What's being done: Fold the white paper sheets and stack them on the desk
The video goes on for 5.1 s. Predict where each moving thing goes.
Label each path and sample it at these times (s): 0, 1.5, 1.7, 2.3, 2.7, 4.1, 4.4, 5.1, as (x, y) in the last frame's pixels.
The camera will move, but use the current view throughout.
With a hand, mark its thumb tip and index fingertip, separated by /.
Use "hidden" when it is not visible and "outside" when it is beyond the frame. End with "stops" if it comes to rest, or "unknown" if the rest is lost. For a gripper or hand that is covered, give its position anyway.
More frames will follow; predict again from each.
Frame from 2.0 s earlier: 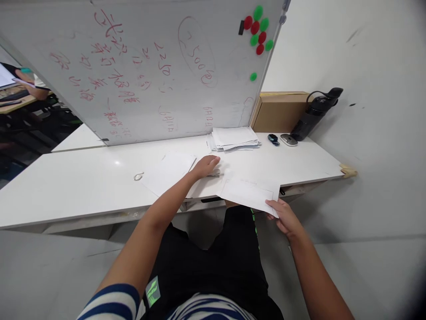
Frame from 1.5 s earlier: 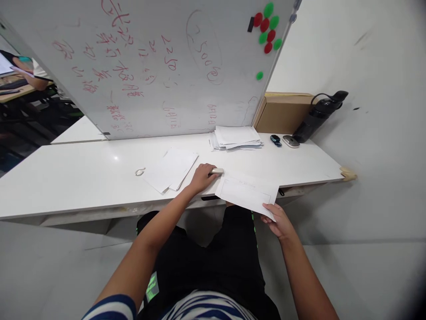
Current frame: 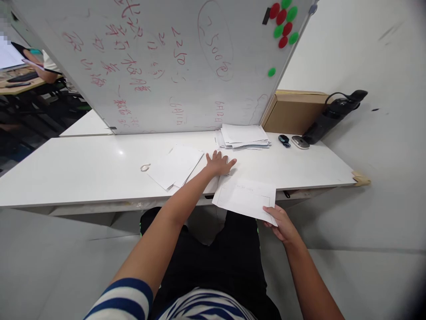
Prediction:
white printed paper sheets: (246, 196) (248, 193) (248, 193) (250, 196) (249, 195) (274, 186) (265, 161) (250, 141)
left hand: (235, 161)/(228, 159) (236, 163)/(229, 161) (235, 163)/(230, 161) (235, 166)/(229, 159) (235, 166)/(229, 158) (217, 174)/(216, 160) (219, 168)/(218, 162) (215, 168)/(216, 163)
right hand: (263, 206)/(262, 208) (266, 203)/(265, 204) (266, 203)/(265, 203) (266, 203)/(265, 203) (265, 204)/(265, 204) (284, 206)/(290, 208) (279, 172)/(283, 171) unknown

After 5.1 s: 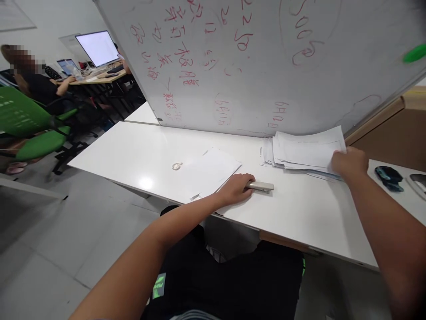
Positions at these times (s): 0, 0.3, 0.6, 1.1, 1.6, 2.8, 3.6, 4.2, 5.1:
white printed paper sheets: (319, 167) (310, 153) stops
white paper sheet: (213, 172) (213, 172) (213, 172) (213, 172) (213, 172) (213, 172) (215, 170) (214, 172) (206, 232)
left hand: (252, 190)/(255, 183) (252, 190)/(256, 182) (252, 190)/(256, 182) (252, 190)/(256, 181) (252, 190)/(256, 181) (207, 199)/(208, 187) (207, 196)/(208, 188) (205, 189)/(205, 185) (179, 260)/(188, 257)

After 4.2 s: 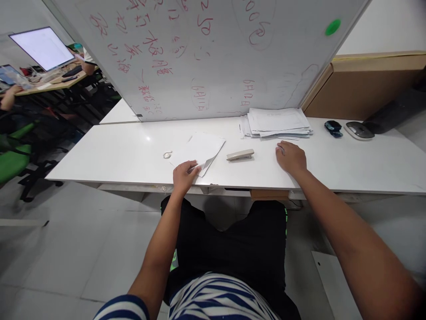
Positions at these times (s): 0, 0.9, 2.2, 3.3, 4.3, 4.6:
white paper sheet: (203, 153) (206, 200) (245, 207) (250, 163) (250, 170) (271, 181)
left hand: (198, 167)/(198, 164) (189, 222)/(196, 217) (221, 211)/(228, 209) (224, 169)/(223, 163) (233, 170)/(236, 167) (214, 178)/(216, 171)
right hand: (279, 148)/(276, 144) (271, 197)/(251, 187) (264, 212)/(263, 202) (269, 169)/(267, 165) (258, 176)/(257, 173) (277, 196)/(279, 192)

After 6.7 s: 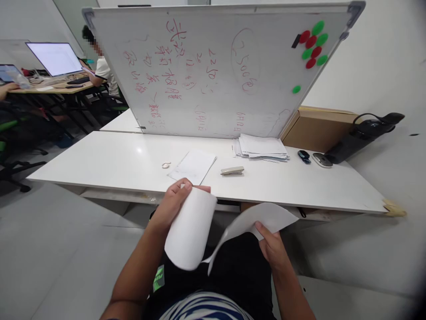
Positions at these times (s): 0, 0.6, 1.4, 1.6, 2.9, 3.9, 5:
beige stapler: (232, 171) (232, 171) (232, 171) (232, 171) (232, 171) (232, 171) (228, 185)
white paper sheet: (252, 222) (230, 225) (237, 207) (242, 193) (244, 205) (262, 212) (258, 211)
white paper sheet: (190, 228) (200, 230) (234, 198) (241, 190) (245, 204) (263, 212) (257, 211)
left hand: (192, 182)/(188, 193) (208, 193)/(208, 201) (212, 202)/(212, 199) (216, 191)/(217, 190) (231, 212)/(238, 203) (232, 192)/(229, 178) (234, 174)/(232, 173)
right hand: (257, 220)/(253, 207) (239, 222)/(233, 216) (246, 216)/(253, 208) (253, 201)/(270, 189) unknown

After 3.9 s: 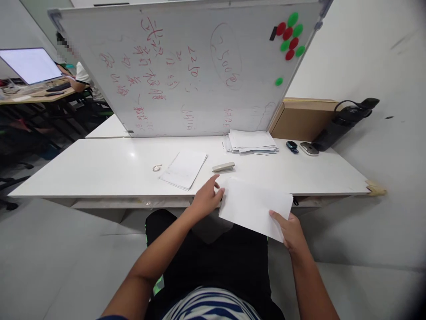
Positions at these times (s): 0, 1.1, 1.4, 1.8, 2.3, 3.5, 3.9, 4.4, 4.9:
beige stapler: (224, 167) (220, 182) (218, 181) (219, 182) hidden hidden hidden hidden hidden
left hand: (223, 190)/(220, 176) (224, 171)/(223, 170) (227, 161)/(225, 161) (230, 168)/(226, 167) (234, 169)/(228, 167) (236, 168)/(229, 173) (238, 172)/(231, 170) (238, 172)/(232, 167) (239, 174)/(231, 165)

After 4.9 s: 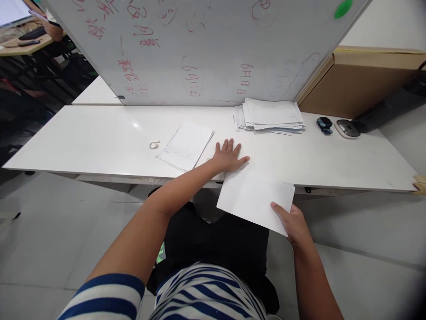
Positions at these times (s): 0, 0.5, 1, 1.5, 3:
white paper sheet: (256, 197) (255, 198) (254, 199) (283, 193) (217, 174)
white paper sheet: (256, 197) (255, 198) (254, 199) (283, 193) (217, 174)
left hand: (250, 158)/(240, 145) (251, 158)/(240, 145) (229, 135)/(234, 137) (225, 204)/(231, 194) (204, 172)/(207, 164)
right hand: (271, 203)/(272, 201) (271, 203)/(272, 200) (270, 205)/(272, 202) (294, 208)/(298, 203) (238, 182)/(235, 175)

